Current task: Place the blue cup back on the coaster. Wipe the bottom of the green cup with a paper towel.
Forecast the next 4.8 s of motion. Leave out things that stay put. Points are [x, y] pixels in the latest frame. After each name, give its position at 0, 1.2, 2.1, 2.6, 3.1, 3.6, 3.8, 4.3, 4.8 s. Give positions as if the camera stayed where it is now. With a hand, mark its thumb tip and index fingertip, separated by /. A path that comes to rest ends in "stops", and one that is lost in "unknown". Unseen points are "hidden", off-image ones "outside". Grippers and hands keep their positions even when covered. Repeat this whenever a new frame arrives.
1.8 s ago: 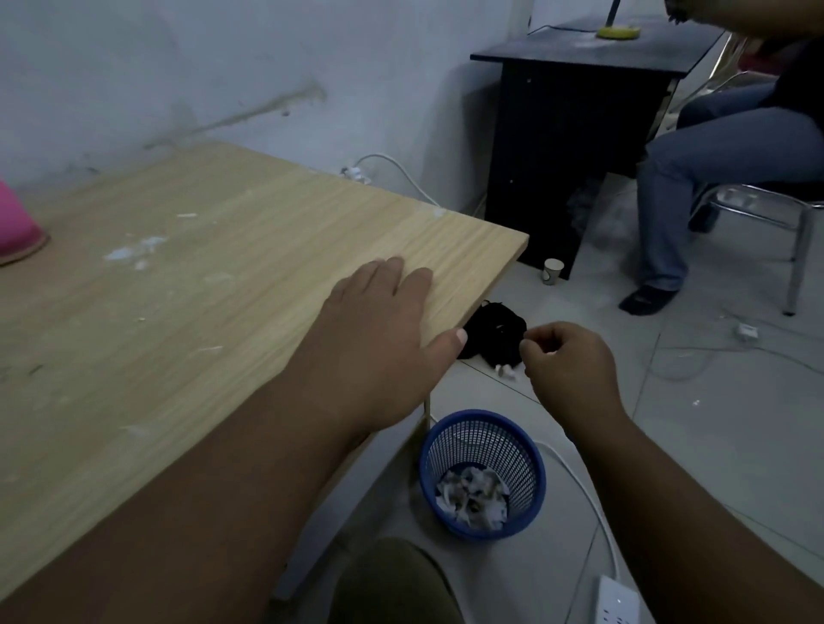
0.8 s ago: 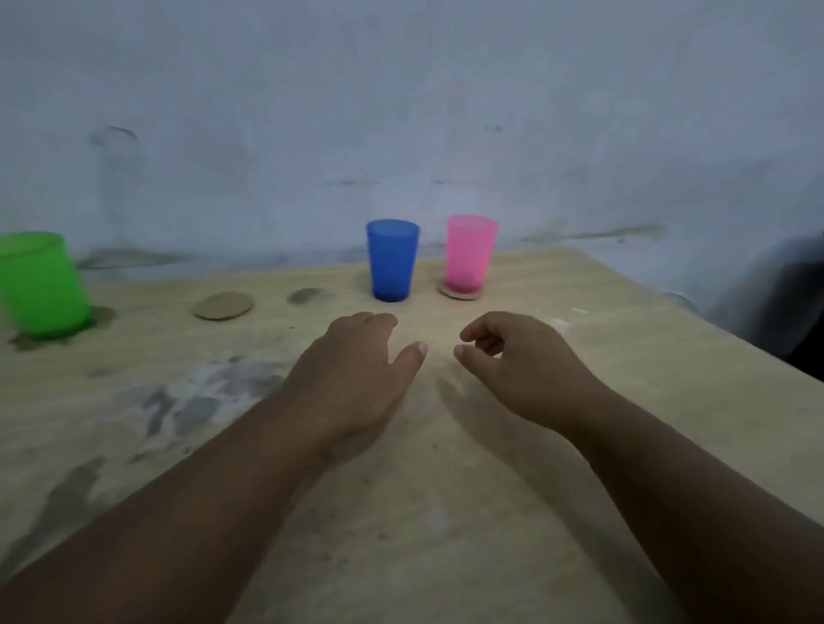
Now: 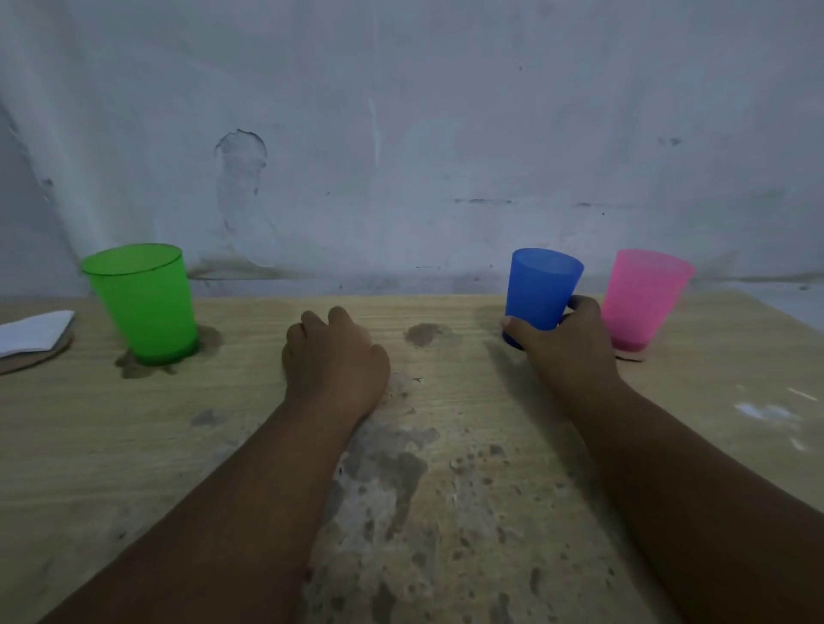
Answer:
blue plastic cup: [539, 293] [453, 288] [427, 293] [429, 303] stops
green plastic cup: [147, 304] [147, 304] [147, 304] [147, 304] [147, 304] [147, 302] [148, 302] [39, 277] [115, 293]
left hand: [373, 343]/[341, 324] [377, 334]/[366, 292] [376, 350]/[348, 326] [139, 387]/[135, 370] [107, 387]/[82, 356] [119, 392]/[88, 354] [117, 388]/[87, 354] [60, 337]/[34, 271] [83, 356]/[31, 289]
right hand: [507, 315]/[561, 293] [433, 310]/[469, 283] [403, 324]/[441, 290] [392, 315]/[419, 276] [128, 326]/[201, 265] [105, 328]/[189, 281] [112, 323]/[183, 289] [12, 312]/[94, 269] [72, 319]/[156, 279]

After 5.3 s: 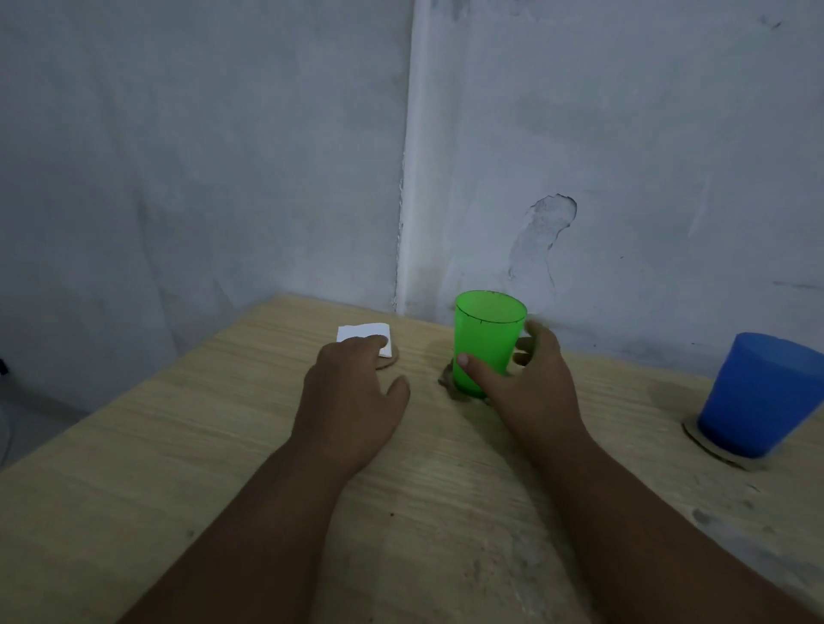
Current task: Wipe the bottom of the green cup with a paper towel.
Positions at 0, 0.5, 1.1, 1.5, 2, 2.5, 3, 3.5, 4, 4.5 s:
green plastic cup: [487, 340] [485, 339] [485, 339] [485, 339] [485, 339] [486, 339] [472, 316] [474, 312] [474, 305] [469, 301]
white paper towel: [366, 335] [366, 335] [345, 345] [379, 364] [545, 367] [571, 369] [537, 358] [514, 336] [504, 356] [496, 352]
left hand: [410, 376]/[385, 339] [339, 392]/[301, 357] [334, 391]/[301, 360] [335, 394]/[310, 377] [484, 368]/[446, 336] [515, 368]/[477, 324] [499, 336]/[467, 304] [506, 336]/[467, 305] [501, 332]/[472, 303] [496, 325]/[474, 304]
right hand: [459, 354]/[522, 321] [343, 393]/[350, 364] [349, 355]/[351, 360] [399, 361]/[391, 351] [582, 372]/[575, 350] [608, 355]/[600, 350] [578, 357]/[563, 340] [529, 338]/[509, 343] [513, 356]/[508, 348] [497, 368]/[494, 352]

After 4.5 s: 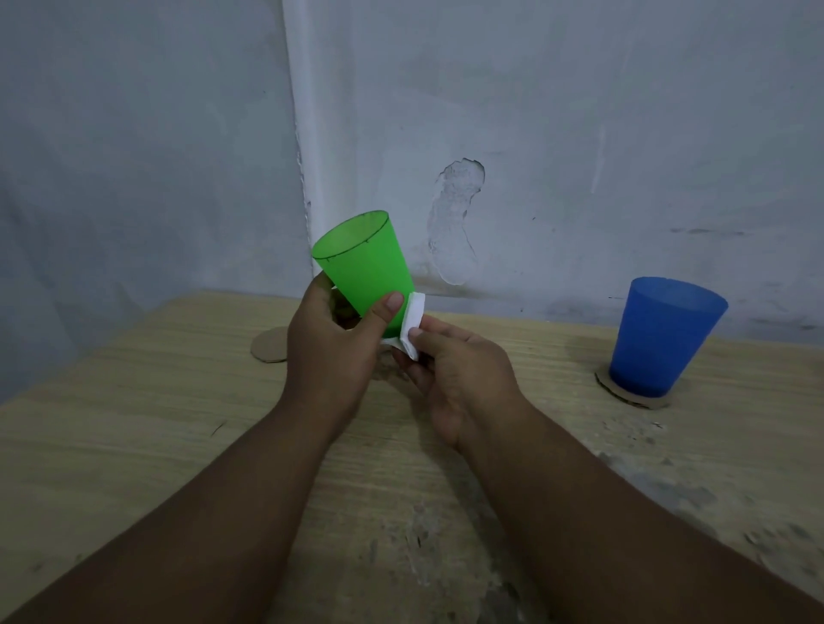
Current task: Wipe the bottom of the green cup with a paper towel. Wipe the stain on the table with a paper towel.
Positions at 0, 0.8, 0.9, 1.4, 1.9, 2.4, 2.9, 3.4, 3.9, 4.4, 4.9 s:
green plastic cup: [367, 273] [383, 274] [381, 273] [379, 271] [367, 271] [376, 277] [366, 271] [350, 275] [236, 314] [191, 343] [178, 346]
white paper towel: [411, 325] [437, 302] [438, 302] [420, 334] [429, 327] [428, 305] [421, 313] [398, 332] [283, 361] [227, 394] [365, 349]
left hand: [397, 295]/[373, 275] [403, 294]/[387, 272] [402, 291]/[387, 272] [402, 292]/[380, 269] [390, 291]/[368, 269] [400, 298]/[378, 275] [393, 292]/[369, 274] [378, 294]/[341, 269] [271, 339]/[227, 296] [221, 364]/[180, 327] [219, 339]/[167, 318]
right hand: [405, 340]/[403, 325] [414, 335]/[398, 309] [414, 336]/[400, 310] [408, 349]/[387, 327] [436, 348]/[415, 330] [428, 305]/[414, 302] [416, 320]/[412, 315] [405, 332]/[398, 353] [296, 350]/[287, 340] [251, 369]/[230, 363] [378, 324]/[368, 349]

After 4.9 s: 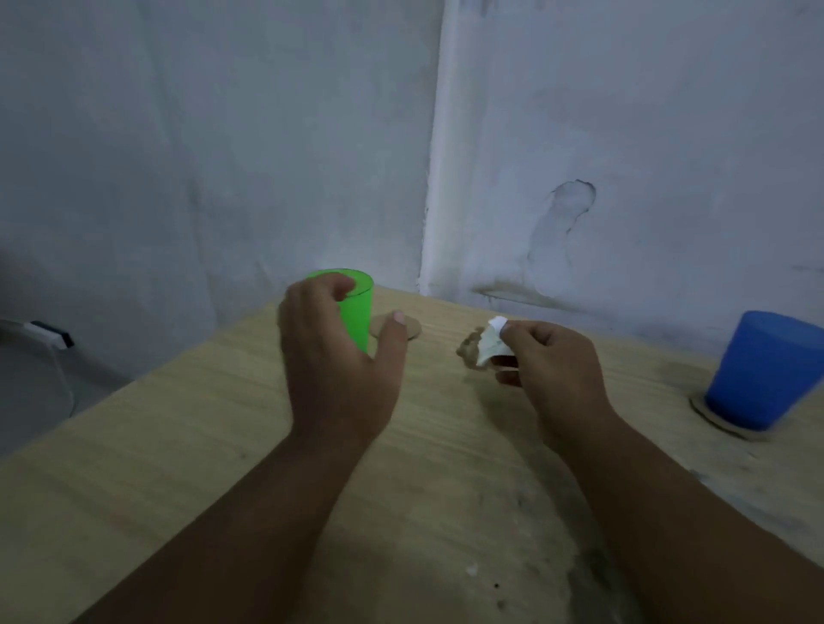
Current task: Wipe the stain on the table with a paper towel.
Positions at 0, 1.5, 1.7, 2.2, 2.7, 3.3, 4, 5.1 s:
white paper towel: [493, 340] [498, 326] [488, 326] [496, 340] [469, 333] [508, 329] [505, 337] [518, 346]
left hand: [392, 314]/[350, 294] [494, 373]/[455, 341] stops
right hand: [501, 320]/[492, 340] [513, 326]/[511, 340] [498, 324]/[492, 337] [514, 340]/[510, 358] [492, 338]/[485, 347] [523, 328]/[531, 349] [511, 328]/[511, 336] [520, 342]/[537, 359]

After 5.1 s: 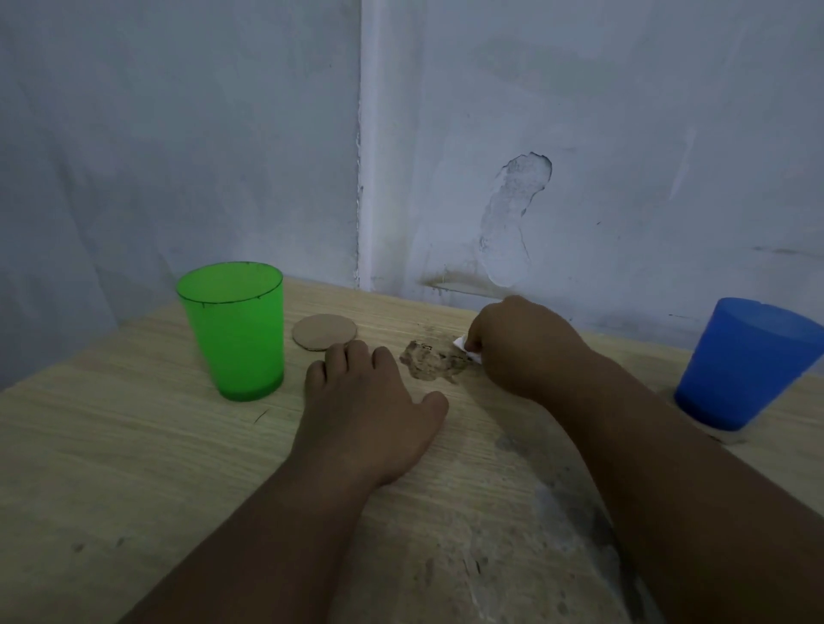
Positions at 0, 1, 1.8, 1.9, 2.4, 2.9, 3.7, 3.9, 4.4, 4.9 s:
white paper towel: [466, 347] [433, 346] [403, 341] [402, 349] [416, 328] [436, 322] [420, 350] [431, 340] [442, 346] [425, 357]
left hand: [438, 384]/[388, 350] [427, 380]/[385, 362] [404, 372]/[373, 361] stops
right hand: [468, 343]/[488, 362] [442, 343]/[437, 348] [412, 340]/[414, 356] [406, 350]/[403, 358] [428, 328]/[419, 332] [442, 318]/[436, 323] [434, 347]/[419, 350] [445, 341]/[429, 335] [455, 339]/[448, 337] [425, 355]/[448, 367]

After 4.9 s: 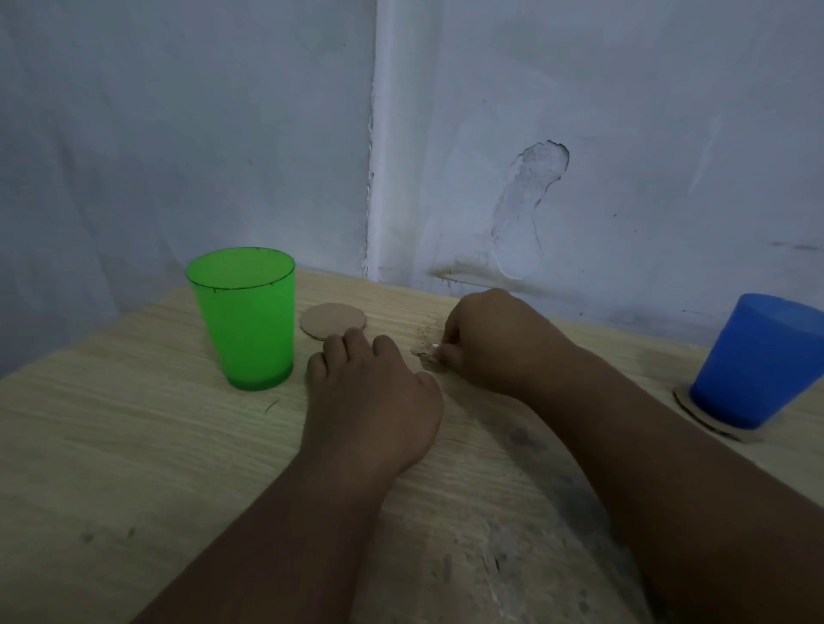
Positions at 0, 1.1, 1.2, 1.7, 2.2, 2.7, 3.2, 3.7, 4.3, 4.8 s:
white paper towel: [436, 349] [447, 316] [444, 317] [431, 324] [435, 362] [478, 343] [475, 353] [452, 357] [462, 353] [458, 347]
right hand: [436, 346]/[460, 359] [466, 313]/[454, 323] [453, 313]/[437, 316] [441, 322]/[425, 322] [439, 357]/[427, 360] [493, 338]/[485, 346] [482, 343]/[470, 335] [459, 363]/[460, 374] [485, 347]/[486, 356] [454, 343]/[463, 334]

